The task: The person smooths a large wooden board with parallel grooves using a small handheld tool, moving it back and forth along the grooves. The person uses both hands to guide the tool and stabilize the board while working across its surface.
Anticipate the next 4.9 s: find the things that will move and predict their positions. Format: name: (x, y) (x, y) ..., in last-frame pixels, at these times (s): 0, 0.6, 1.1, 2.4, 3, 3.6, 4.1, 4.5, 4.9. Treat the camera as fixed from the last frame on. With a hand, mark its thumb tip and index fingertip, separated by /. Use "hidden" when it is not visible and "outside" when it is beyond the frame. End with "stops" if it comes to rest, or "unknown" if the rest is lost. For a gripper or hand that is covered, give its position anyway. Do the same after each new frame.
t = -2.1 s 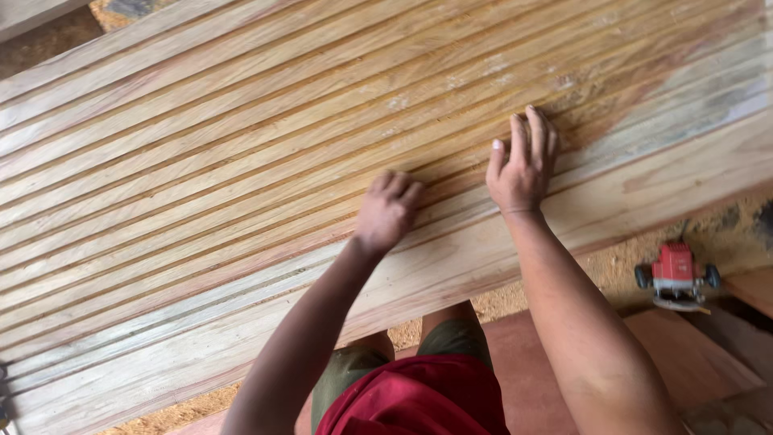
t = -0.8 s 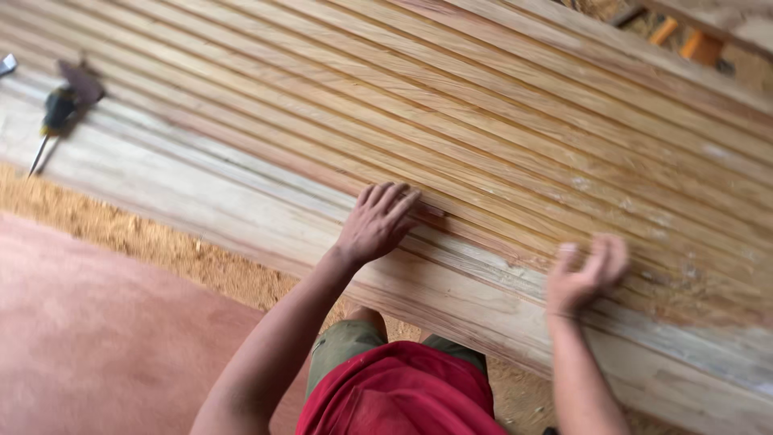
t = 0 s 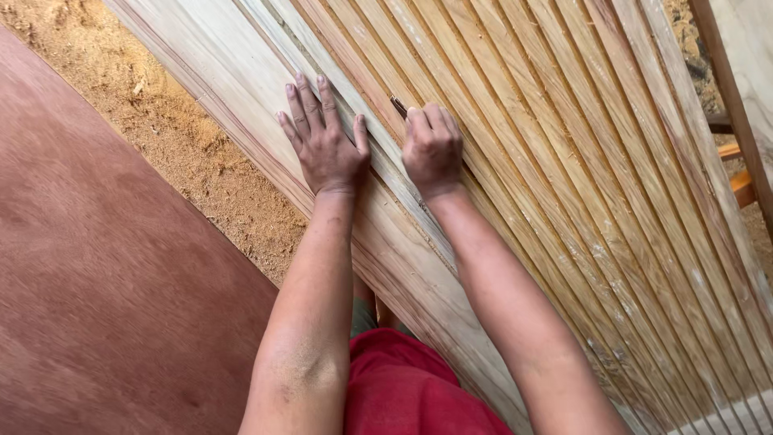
folded reddish-brown sandpaper: (401, 110) (508, 263) (416, 147) (458, 231) (409, 174) (372, 128) (364, 111) (374, 121) (418, 185)
left hand: (359, 114)/(318, 79) (365, 103)/(325, 65) (365, 105)/(326, 67) (357, 107)/(325, 70) (353, 113)/(328, 74) (348, 113)/(325, 74) stops
right hand: (419, 127)/(415, 128) (516, 274)/(518, 273) (426, 161)/(427, 168) (459, 242)/(462, 242) (418, 184)/(418, 185) (382, 142)/(381, 140) (376, 126)/(376, 128) (382, 132)/(384, 134) (423, 184)/(423, 187)

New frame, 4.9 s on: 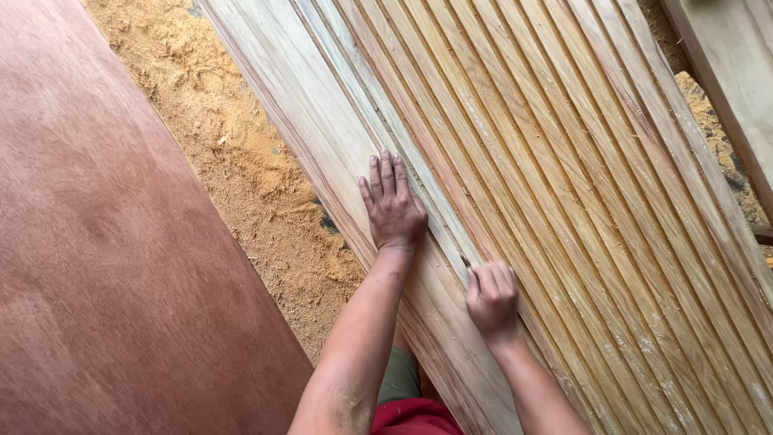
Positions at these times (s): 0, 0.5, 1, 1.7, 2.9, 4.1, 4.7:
folded reddish-brown sandpaper: (467, 263) (466, 265) (459, 252) (440, 216) (521, 261) (522, 252) (546, 293)
right hand: (472, 263)/(472, 266) (470, 270)/(471, 272) (461, 254)/(462, 255) (445, 227)/(447, 229) (527, 266)/(532, 271) (531, 257)/(530, 260) (554, 296)/(554, 299)

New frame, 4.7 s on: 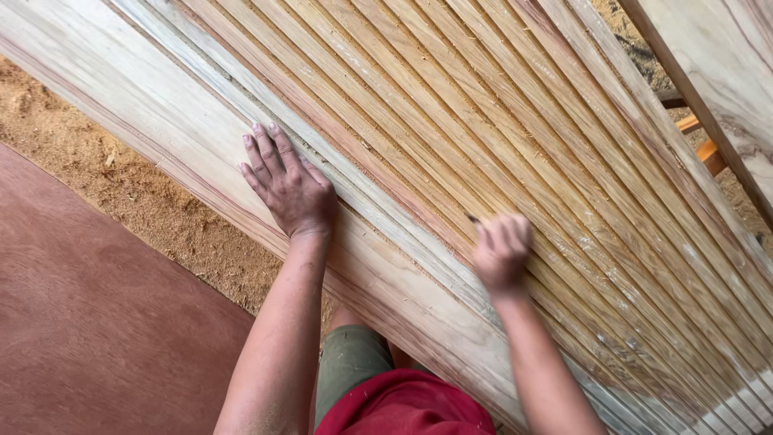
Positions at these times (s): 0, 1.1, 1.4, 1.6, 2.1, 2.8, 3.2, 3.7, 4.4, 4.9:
folded reddish-brown sandpaper: (472, 219) (464, 221) (385, 139) (455, 207) (460, 212) (515, 265) (456, 209) (465, 218) (498, 254) (483, 233)
left hand: (303, 165)/(270, 126) (301, 162)/(270, 121) (299, 161)/(266, 123) (299, 161)/(266, 122) (298, 153)/(266, 121) (292, 153)/(260, 116) (297, 148)/(269, 115) (290, 149)/(259, 117) (295, 154)/(265, 117) (304, 148)/(271, 119)
right hand: (481, 219)/(481, 222) (466, 221)/(466, 219) (409, 160)/(395, 148) (463, 213)/(457, 205) (468, 210)/(467, 211) (519, 260)/(522, 263) (464, 216)/(466, 224) (468, 230)/(470, 236) (502, 256)/(499, 262) (480, 241)/(482, 244)

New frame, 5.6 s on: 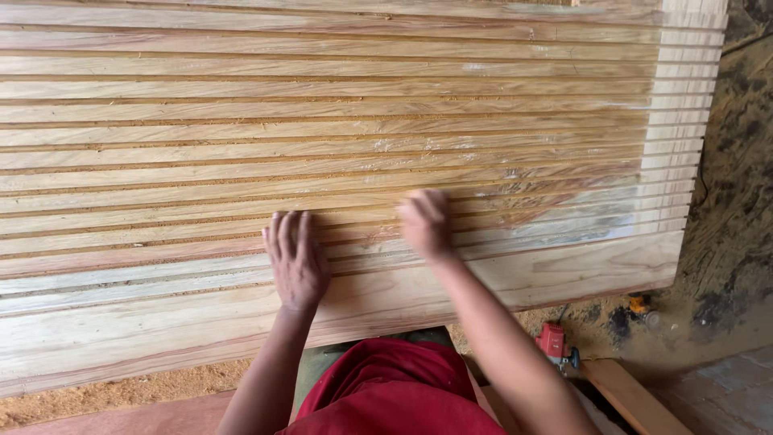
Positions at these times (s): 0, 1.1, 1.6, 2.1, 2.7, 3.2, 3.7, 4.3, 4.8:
folded reddish-brown sandpaper: hidden (441, 213) (438, 212) (444, 212) (390, 209) (331, 207) (343, 206) (296, 207) hidden
left hand: (315, 241)/(307, 212) (368, 229)/(356, 207) (366, 227)/(353, 204) (360, 229)/(346, 203) (255, 247)/(211, 243) (252, 243)/(208, 238) stops
right hand: (409, 204)/(404, 212) (447, 209)/(452, 213) (441, 206)/(448, 212) (443, 205)/(447, 211) (390, 202)/(393, 205) (332, 202)/(334, 205) (342, 203)/(343, 202) (295, 204)/(295, 208) (442, 187)/(442, 192)

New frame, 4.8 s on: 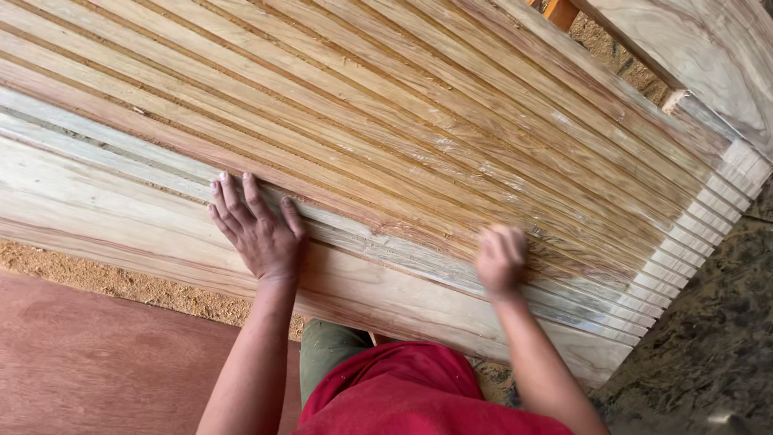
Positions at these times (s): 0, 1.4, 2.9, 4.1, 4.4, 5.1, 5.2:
folded reddish-brown sandpaper: hidden (430, 221) (241, 121) (457, 206) (407, 179) (375, 163) (427, 187)
right hand: (485, 227)/(483, 232) (432, 220)/(431, 217) (256, 129)/(259, 134) (460, 202)/(460, 210) (411, 183)/(411, 186) (392, 170)/(386, 173) (429, 183)/(432, 183)

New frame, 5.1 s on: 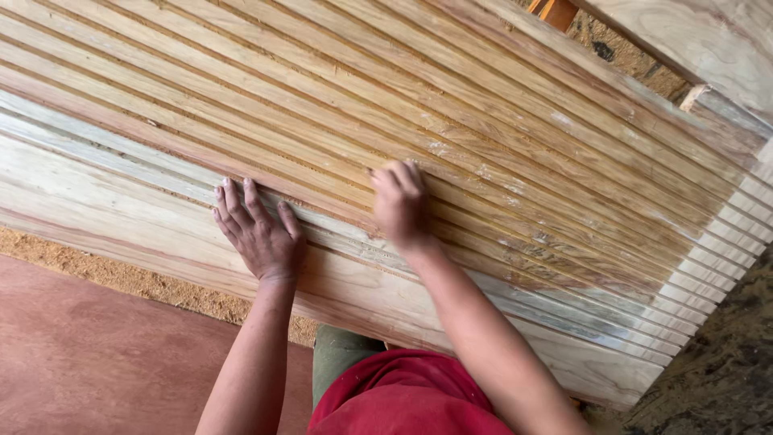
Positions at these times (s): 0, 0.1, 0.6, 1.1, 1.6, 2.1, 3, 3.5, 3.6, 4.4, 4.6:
folded reddish-brown sandpaper: (371, 173) (422, 196) (430, 206) (370, 177) (310, 150) (312, 155) (287, 137) (425, 210) (418, 215) (394, 214) (406, 242)
left hand: (283, 202)/(246, 178) (284, 202)/(248, 177) (285, 202)/(246, 177) (282, 203)/(244, 178) (280, 204)/(242, 179) (280, 202)/(240, 178) (285, 203)/(247, 179) (289, 200)/(254, 176) (286, 198)/(251, 174) (344, 229)/(337, 201) (390, 249)/(410, 227)
right hand: (388, 180)/(382, 182) (425, 192)/(427, 192) (437, 198)/(437, 199) (380, 180)/(381, 183) (321, 158)/(322, 160) (329, 165)/(328, 166) (316, 148)/(304, 141) (433, 204)/(431, 195) (425, 205)/(422, 194) (476, 175)/(525, 151) (480, 177)/(526, 154)

